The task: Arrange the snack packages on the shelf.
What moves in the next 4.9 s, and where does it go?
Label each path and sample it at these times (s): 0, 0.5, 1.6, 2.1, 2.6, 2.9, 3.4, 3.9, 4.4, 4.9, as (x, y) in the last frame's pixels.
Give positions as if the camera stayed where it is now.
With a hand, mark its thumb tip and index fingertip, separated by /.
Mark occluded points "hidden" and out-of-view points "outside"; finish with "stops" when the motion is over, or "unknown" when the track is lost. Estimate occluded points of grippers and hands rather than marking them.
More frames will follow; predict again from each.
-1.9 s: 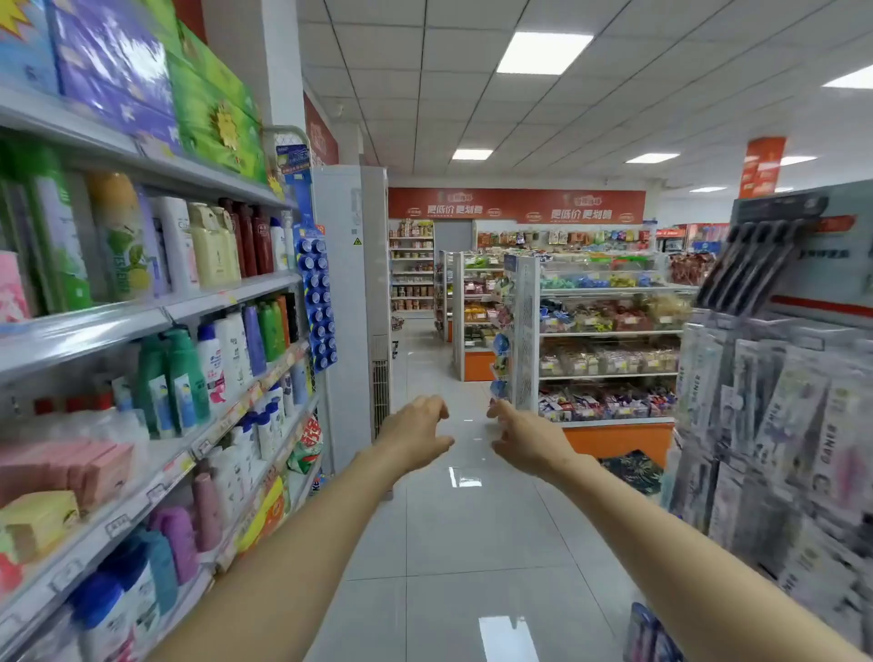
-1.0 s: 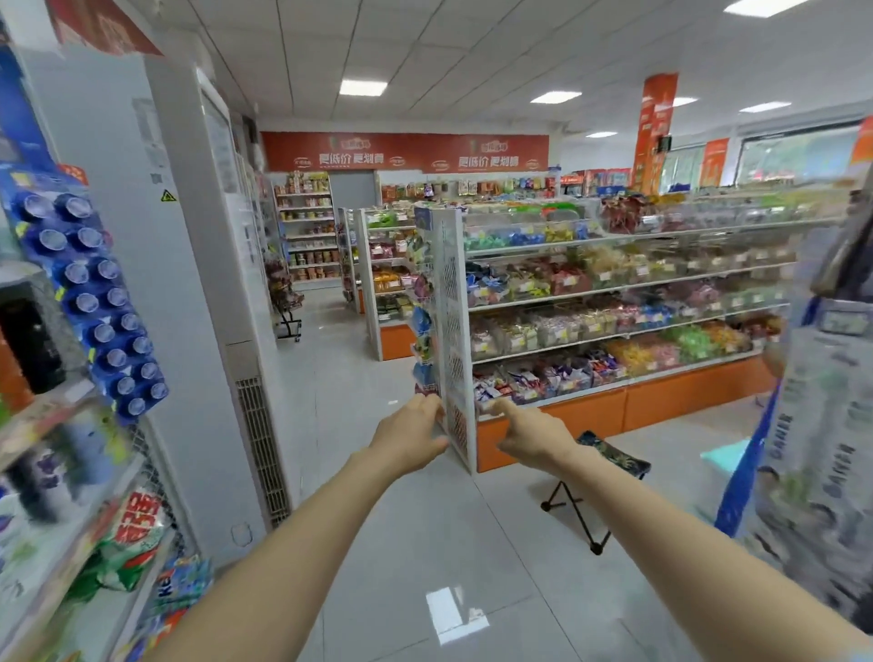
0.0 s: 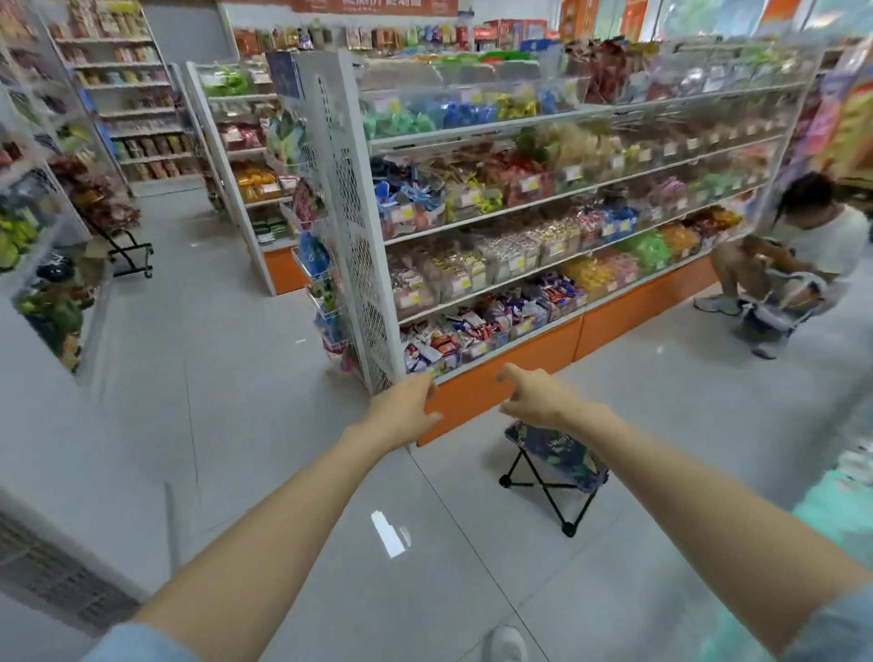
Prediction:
left hand: (444, 413)/(435, 394) (459, 322)/(451, 317) (446, 293)/(441, 293) (465, 286)/(462, 288) (472, 315)/(469, 315) (471, 337)/(466, 330) (466, 342)/(466, 337) (497, 340)/(496, 337) (495, 336)/(493, 336) (479, 332)/(477, 328)
right hand: (497, 405)/(493, 377) (488, 300)/(482, 291) (480, 280)/(474, 279) (488, 280)/(486, 284) (497, 304)/(490, 306) (491, 317)/(481, 315) (493, 321)/(487, 322) (522, 329)/(515, 325) (515, 329)/(509, 324) (497, 323)/(492, 320)

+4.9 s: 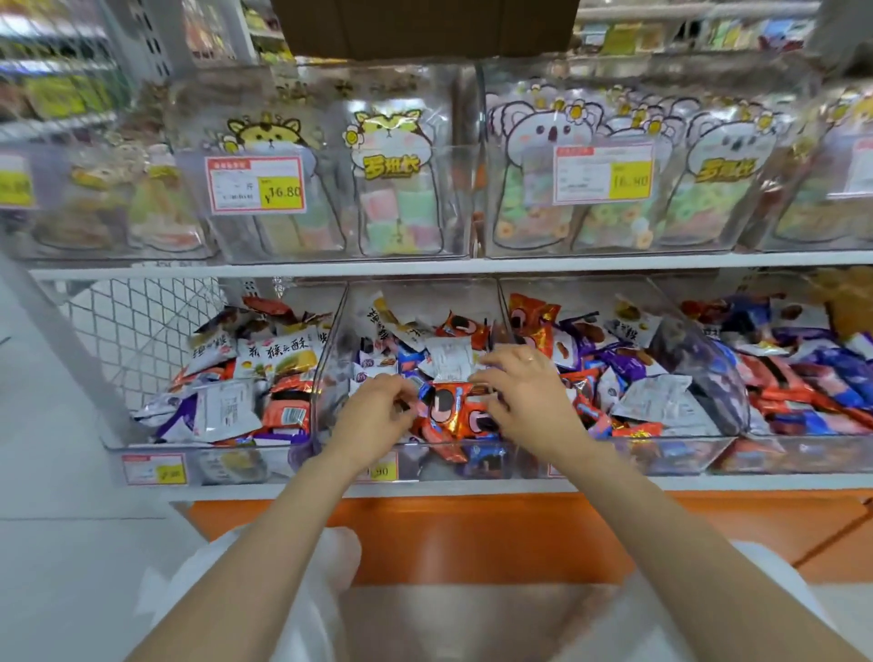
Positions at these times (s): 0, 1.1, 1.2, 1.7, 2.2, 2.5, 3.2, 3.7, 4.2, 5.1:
bunch of orange-red snack packets: (461, 410) (571, 341) (563, 374) (597, 383) (597, 383) (597, 383) hidden hidden hidden hidden
blue and pink cookie packet: (413, 382) (413, 382) (413, 382) (416, 386) (398, 352) (407, 337) (561, 370) hidden hidden hidden
orange-red snack packet: (439, 440) (439, 440) (439, 440) (439, 440) (439, 435) (443, 400) (527, 375) (600, 354) (600, 354) hidden
blue cookie packet: hidden hidden hidden hidden hidden hidden (483, 436) (476, 380) (497, 328) (565, 349)
orange cookie packet: (464, 329) (464, 329) (464, 329) (464, 329) (464, 329) (464, 329) (464, 329) (464, 329) (450, 324) (533, 315)
left hand: (415, 407)/(418, 392) (537, 356)/(542, 331) (525, 356)/(535, 337) (422, 402)/(407, 364) (396, 372)/(399, 332) (410, 359)/(403, 315) (479, 413)/(481, 398) (457, 367)/(461, 365) (447, 345)/(442, 322) (524, 310)/(526, 290)
right hand: (487, 401)/(479, 387) (588, 360)/(600, 330) (599, 365)/(607, 339) (513, 369)/(501, 358) (417, 413)/(426, 390) (440, 390)/(456, 395) (557, 333)/(549, 324) (490, 363)/(489, 338) (499, 340)/(508, 332) (572, 318)/(601, 301)

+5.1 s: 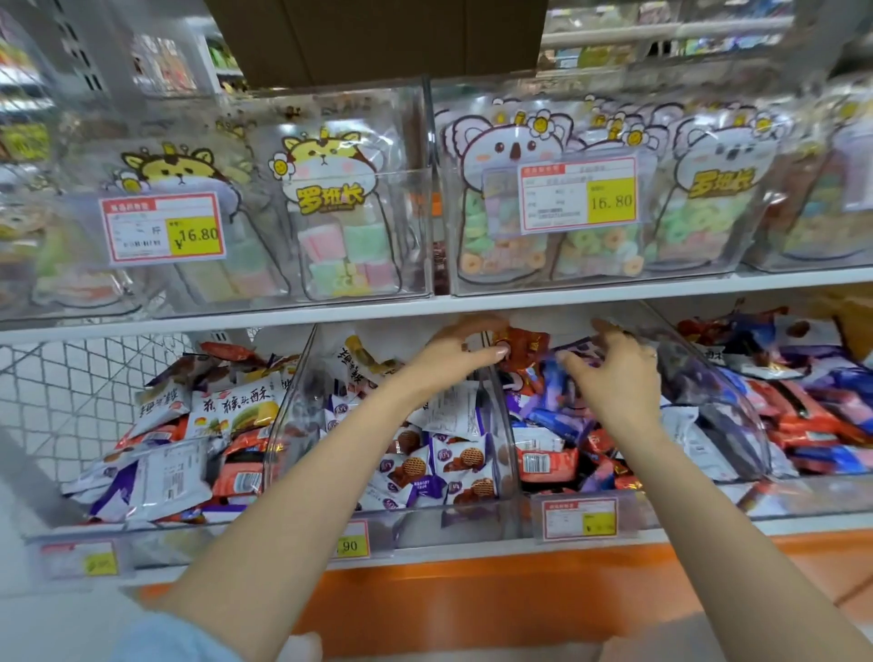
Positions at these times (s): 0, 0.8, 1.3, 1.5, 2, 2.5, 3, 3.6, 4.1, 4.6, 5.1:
white and gold pastry packet: (454, 410) (455, 413) (405, 409) (376, 414) (304, 393) (211, 387) (220, 407) (220, 407) (220, 407) hidden hidden
white and gold pastry packet: hidden hidden (449, 402) (432, 403) (419, 406) (351, 366) (252, 441) (243, 440) (207, 465) hidden hidden
white and gold pastry packet: (341, 456) (341, 456) (341, 456) (341, 456) (341, 456) (341, 456) (341, 456) (338, 455) (329, 386) (262, 380) (245, 371)
left hand: (507, 347)/(508, 322) (456, 440)/(452, 388) (399, 410)/(394, 407) (369, 404)/(364, 408) (293, 381)/(290, 382) (201, 376)/(196, 375) (271, 425)/(274, 414) (267, 421)/(262, 400) (332, 406)/(294, 357) (215, 377)/(232, 375) (218, 383)/(224, 360)
right hand: (561, 351)/(592, 329) (497, 366)/(485, 357) (477, 376)/(464, 369) (459, 388)/(441, 373) (411, 437)/(433, 383) (359, 373)/(364, 355) (325, 390)/(316, 360) (342, 448)/(350, 417) (350, 393)/(351, 353) (370, 413)/(362, 374) (376, 379)/(374, 342)

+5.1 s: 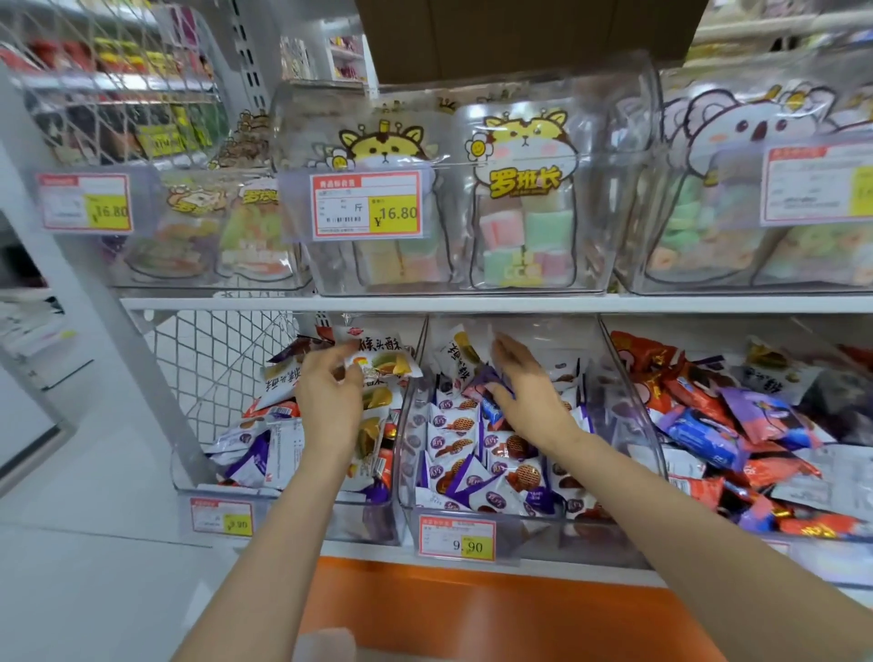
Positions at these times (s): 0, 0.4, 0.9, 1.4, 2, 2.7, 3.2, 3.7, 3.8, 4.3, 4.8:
white and gold pastry packet: (378, 356) (368, 374) (365, 406) stops
white and gold pastry packet: (465, 358) (477, 359) (453, 362) (458, 362) (393, 354) (375, 368) (379, 367) (373, 367) stops
pink and blue cookie packet: (484, 393) (484, 393) (484, 393) (484, 393) (484, 393) (484, 393) (484, 393) (498, 414) (502, 418) (644, 347) (680, 405)
purple and white biscuit packet: (491, 494) (491, 494) (491, 494) (491, 494) (491, 494) (495, 484) (527, 494) (528, 507) stops
left hand: (350, 366)/(355, 343) (384, 388)/(373, 369) (419, 366)/(407, 345) (435, 368)/(418, 333) (370, 380)/(369, 340) (387, 418)/(373, 364) (387, 412)/(370, 355) (411, 385)/(410, 347) (421, 385)/(422, 351) (484, 399)/(489, 371) (483, 373)/(488, 350)
right hand: (494, 378)/(491, 340) (491, 388)/(495, 345) (439, 381)/(476, 337) (471, 381)/(459, 344) (494, 451)/(480, 425) (486, 475)/(484, 456) (514, 495)/(501, 479) (499, 429)/(500, 378) (502, 430)/(500, 388) (623, 351)/(639, 316) (678, 406)/(667, 371)

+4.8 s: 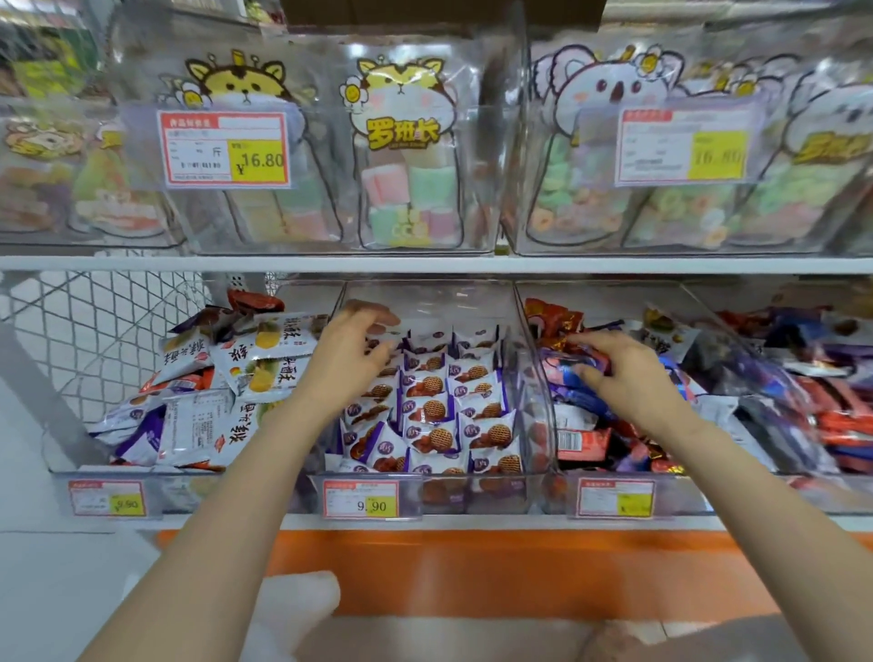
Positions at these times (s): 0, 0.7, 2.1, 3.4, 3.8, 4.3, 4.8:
blue and lilac cookie packet: (653, 374) (653, 374) (635, 364) (698, 364) (645, 312) (650, 322) (650, 322)
purple and white biscuit packet: hidden hidden hidden (666, 383) (666, 383) (664, 380) (643, 371)
left hand: (391, 338)/(398, 315) (368, 458)/(379, 449) (483, 362)/(492, 348) (588, 400)/(598, 357) (593, 380)/(602, 345) (608, 380)/(610, 351) (637, 383)/(645, 349)
right hand: (575, 366)/(567, 334) (435, 467)/(414, 441) (627, 337)/(614, 328) (688, 389)/(692, 350) (686, 367)/(675, 324) (662, 392)/(670, 350) (659, 365)/(653, 331)

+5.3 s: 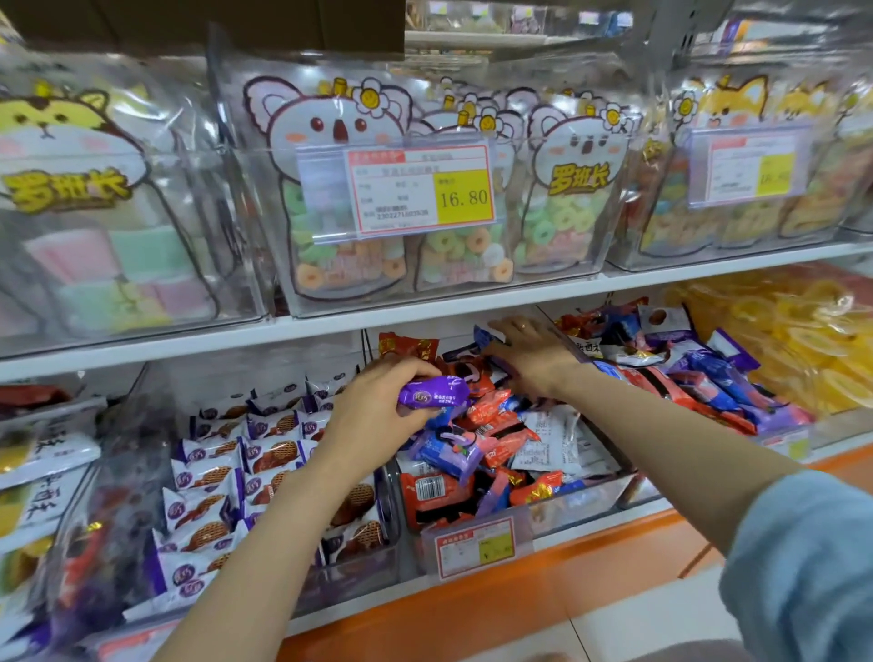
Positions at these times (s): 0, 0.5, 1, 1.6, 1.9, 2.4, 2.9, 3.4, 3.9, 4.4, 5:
purple and white biscuit packet: (434, 393) (450, 402) (473, 407) (332, 412) (318, 421) (294, 437) (294, 437) hidden hidden hidden hidden
purple and white biscuit packet: hidden (502, 359) (480, 370) (332, 395) (268, 428) (268, 428) (268, 428) (268, 428) hidden hidden hidden
purple and white biscuit packet: hidden hidden hidden hidden hidden (442, 393) (436, 390) (406, 372) (329, 391) (339, 405) (335, 428)
purple and white biscuit packet: hidden hidden hidden hidden hidden hidden hidden (452, 395) (449, 394) (455, 377) (357, 373)
left hand: (436, 406)/(441, 367) (446, 417)/(446, 385) (468, 424)/(468, 391) (344, 446)/(323, 376) (372, 406)/(361, 377) (424, 412)/(422, 385) (415, 408)/(412, 401) (400, 375)/(396, 355) (311, 398)/(304, 378) (353, 404)/(346, 376) (326, 372)/(325, 375)
right hand: (506, 380)/(483, 340) (519, 356)/(517, 350) (506, 380)/(501, 378) (455, 446)/(447, 400) (433, 434)/(423, 404) (519, 369)/(513, 341) (448, 455)/(445, 404) (482, 458)/(473, 411) (448, 403)/(451, 377) (453, 376)/(465, 359) (448, 450)/(444, 427)

